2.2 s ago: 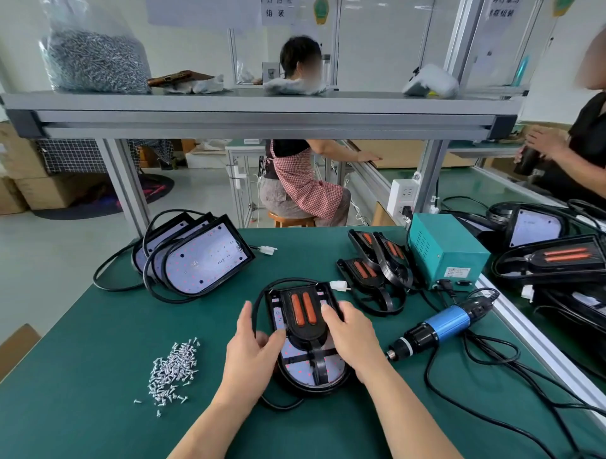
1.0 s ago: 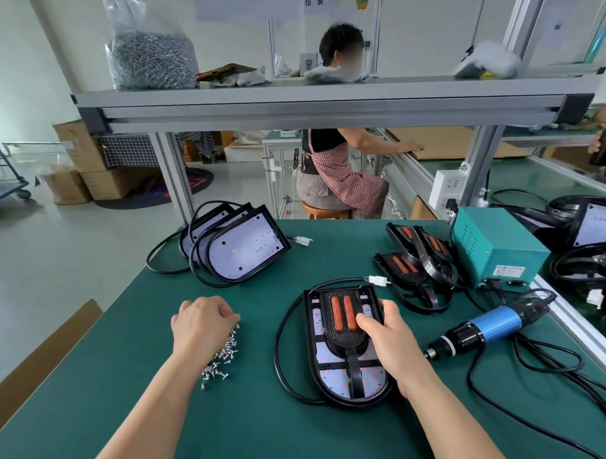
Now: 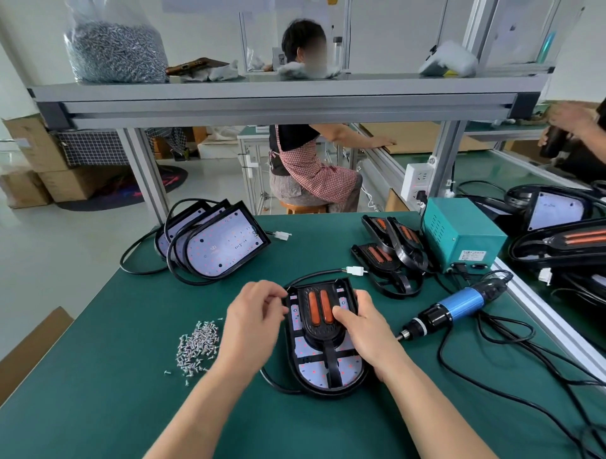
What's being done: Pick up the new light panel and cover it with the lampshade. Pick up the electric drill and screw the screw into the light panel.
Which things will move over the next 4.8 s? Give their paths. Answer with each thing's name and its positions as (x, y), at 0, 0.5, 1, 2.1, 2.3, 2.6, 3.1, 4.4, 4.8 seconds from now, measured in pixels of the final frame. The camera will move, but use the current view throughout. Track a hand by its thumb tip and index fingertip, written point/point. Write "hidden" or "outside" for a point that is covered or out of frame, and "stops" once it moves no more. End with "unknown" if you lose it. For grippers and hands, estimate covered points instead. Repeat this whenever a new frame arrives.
light panel with black and orange lampshade: (325, 336) (333, 349) stops
blue and black electric drill: (457, 307) (457, 307) (455, 303) (474, 325) (480, 316) (473, 290) (455, 286) (448, 292) (442, 301)
left hand: (272, 300)/(286, 299) (292, 316)/(298, 305) (275, 325)/(277, 307) (281, 325)/(288, 320) (306, 328)/(314, 327) (328, 332)/(338, 338) (326, 334)/(335, 329) (331, 336)/(335, 330) (331, 343)/(339, 337)
right hand: (336, 308)/(339, 297) (390, 296)/(403, 298) (431, 289)/(502, 283) (494, 288)/(465, 287) (491, 277)/(469, 274) (488, 248)/(474, 263) (456, 248)/(449, 258) (450, 255)/(444, 267) (443, 263)/(439, 276)

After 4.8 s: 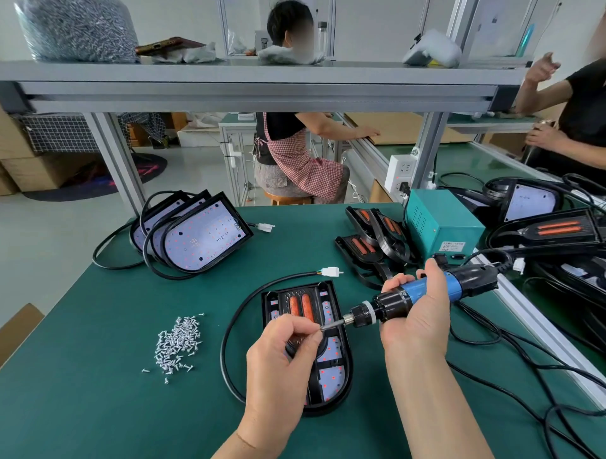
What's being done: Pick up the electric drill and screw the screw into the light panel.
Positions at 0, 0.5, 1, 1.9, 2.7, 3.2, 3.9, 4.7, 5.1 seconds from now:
blue and black electric drill: (422, 292) (423, 289) (436, 267) (389, 217) (367, 211) (358, 212) (407, 235) (406, 294) (402, 295)
small silver screw: (320, 329) (320, 328) (333, 312) (332, 296) (330, 301) (330, 301) hidden hidden hidden
left hand: (314, 336)/(322, 331) (313, 334)/(324, 326) (317, 319)/(301, 278) (326, 312)/(314, 283) (325, 312)/(315, 287) (324, 312)/(317, 288) (324, 310)/(316, 286) (309, 297)/(301, 273) (193, 351)/(194, 352)
right hand: (424, 255)/(419, 267) (416, 256)/(420, 265) (432, 234)/(433, 244) (365, 198)/(375, 204) (340, 207)/(353, 209) (330, 211)/(339, 208) (390, 209)/(396, 214) (405, 264)/(393, 272) (403, 263)/(391, 272)

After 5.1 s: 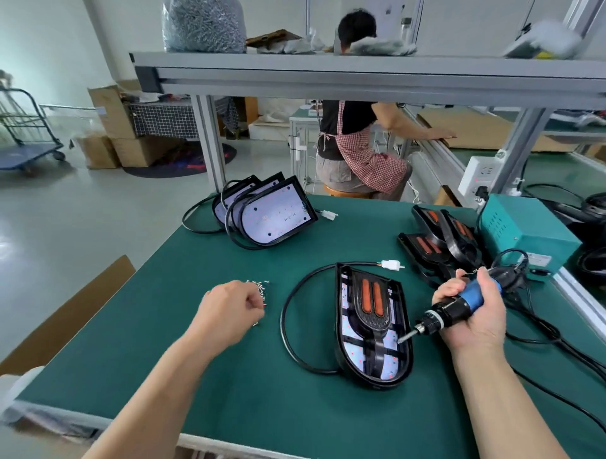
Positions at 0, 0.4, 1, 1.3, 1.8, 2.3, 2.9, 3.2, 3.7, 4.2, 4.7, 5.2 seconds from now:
blue and black electric drill: (468, 299) (468, 298) (467, 297) (468, 298) (478, 300) (485, 299) (483, 300) (483, 299) (476, 299) (489, 293) (481, 264) (471, 259)
small silver screw: hidden hidden hidden hidden (407, 324) (412, 316) (413, 314) (414, 310) (410, 315) (398, 329) (402, 341) (398, 342)
left hand: (258, 310)/(259, 311) (253, 318)/(255, 319) (253, 306)/(253, 303) (310, 289)/(304, 296) (388, 305)/(393, 305) (401, 319)/(404, 318) (399, 318)/(409, 323) (398, 309)/(409, 316) (401, 312)/(412, 291) (378, 308)/(355, 261) (373, 311)/(363, 267) (373, 310)/(362, 266)
right hand: (474, 267)/(458, 274) (476, 266)/(459, 273) (474, 265)/(459, 273) (475, 266)/(459, 272) (489, 268)/(471, 273) (498, 269)/(477, 272) (492, 269)/(477, 276) (487, 269)/(476, 278) (479, 267)/(470, 276) (494, 259)/(483, 266) (458, 237)/(465, 241) (442, 235)/(448, 239)

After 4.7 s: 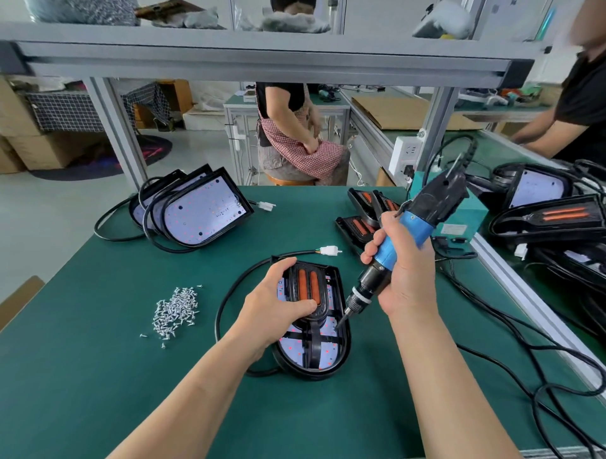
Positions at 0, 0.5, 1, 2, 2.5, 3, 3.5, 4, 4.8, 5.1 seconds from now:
blue and black electric drill: (402, 240) (393, 237) (384, 238) (394, 240) (397, 274) (394, 273) (397, 273) (395, 274) (401, 273) (402, 273)
left hand: (312, 300)/(298, 257) (312, 299)/(297, 256) (314, 298)/(297, 254) (312, 298)/(297, 255) (315, 296)/(291, 245) (231, 282)/(232, 288) (190, 325)/(195, 320) (200, 299)/(208, 299) (324, 307)/(339, 285) (325, 308)/(339, 285)
right hand: (380, 216)/(387, 220) (365, 216)/(372, 220) (354, 223)/(364, 220) (366, 229)/(369, 219) (398, 243)/(390, 250) (394, 244)/(385, 251) (396, 243)/(388, 250) (395, 243)/(386, 250) (405, 243)/(394, 250) (405, 243)/(396, 250)

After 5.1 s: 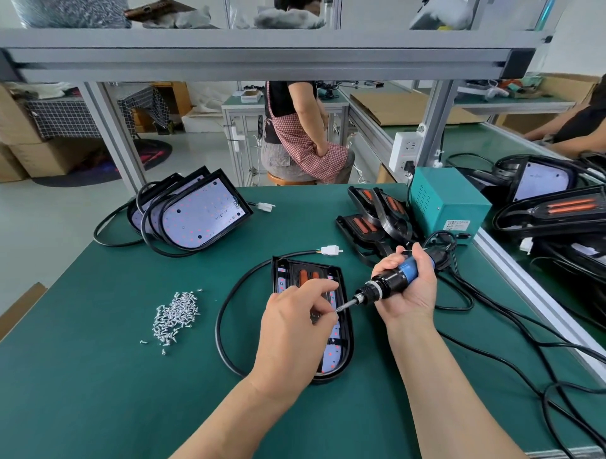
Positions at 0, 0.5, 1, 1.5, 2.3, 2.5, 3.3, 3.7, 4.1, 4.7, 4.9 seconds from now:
light panel with black and orange lampshade: (319, 314) (319, 314) (319, 314) (319, 314) (319, 314) (316, 318) (313, 321) (311, 324) (313, 324) (311, 318) (312, 317)
blue and black electric drill: (405, 272) (406, 274) (406, 273) (404, 268) (392, 226) (369, 223) (328, 225) (320, 224) (306, 230) (368, 216) (388, 249)
small silver screw: (336, 311) (336, 310) (334, 312) (327, 315) (305, 320) (297, 327) (279, 332) (274, 334) (273, 336) hidden hidden
left hand: (327, 310)/(341, 286) (328, 309)/(340, 285) (328, 309)/(340, 284) (310, 321)/(331, 297) (297, 294)/(270, 257) (283, 270)/(270, 283) (301, 288)/(283, 301) (294, 287)/(277, 300) (288, 294)/(280, 305) (300, 287)/(285, 300) (298, 285)/(284, 299)
right hand: (407, 241)/(398, 249) (410, 242)/(399, 249) (407, 241)/(398, 248) (397, 237)/(399, 244) (369, 203)/(379, 210) (339, 207)/(350, 209) (293, 214)/(306, 211) (283, 221)/(297, 224) (269, 233)/(276, 227) (333, 197)/(341, 195) (379, 215)/(378, 221)

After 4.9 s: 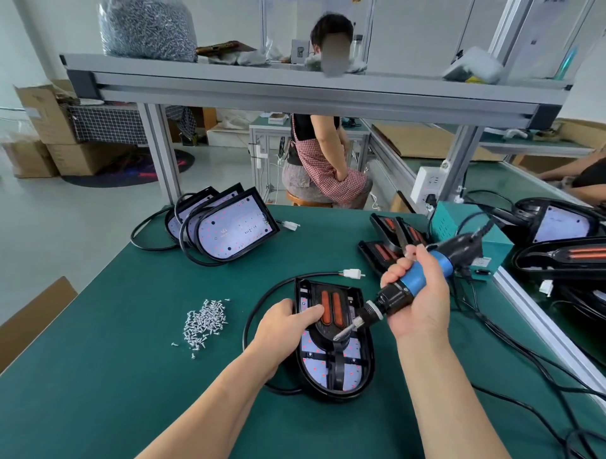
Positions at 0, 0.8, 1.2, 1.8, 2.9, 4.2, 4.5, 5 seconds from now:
light panel with black and orange lampshade: (334, 337) (337, 333) (352, 329) stops
blue and black electric drill: (415, 278) (408, 300) (407, 299) (411, 301) (414, 300) (420, 301) stops
left hand: (326, 304)/(307, 316) (320, 301)/(308, 313) (301, 286)/(291, 312) (219, 295)/(232, 291) (299, 301)/(310, 288) (350, 316)/(354, 324) (342, 315)/(346, 330) (349, 299)/(317, 259)
right hand: (408, 245)/(407, 250) (412, 269)/(400, 277) (410, 269)/(398, 276) (415, 269)/(401, 274) (419, 269)/(405, 273) (437, 270)/(415, 277) stops

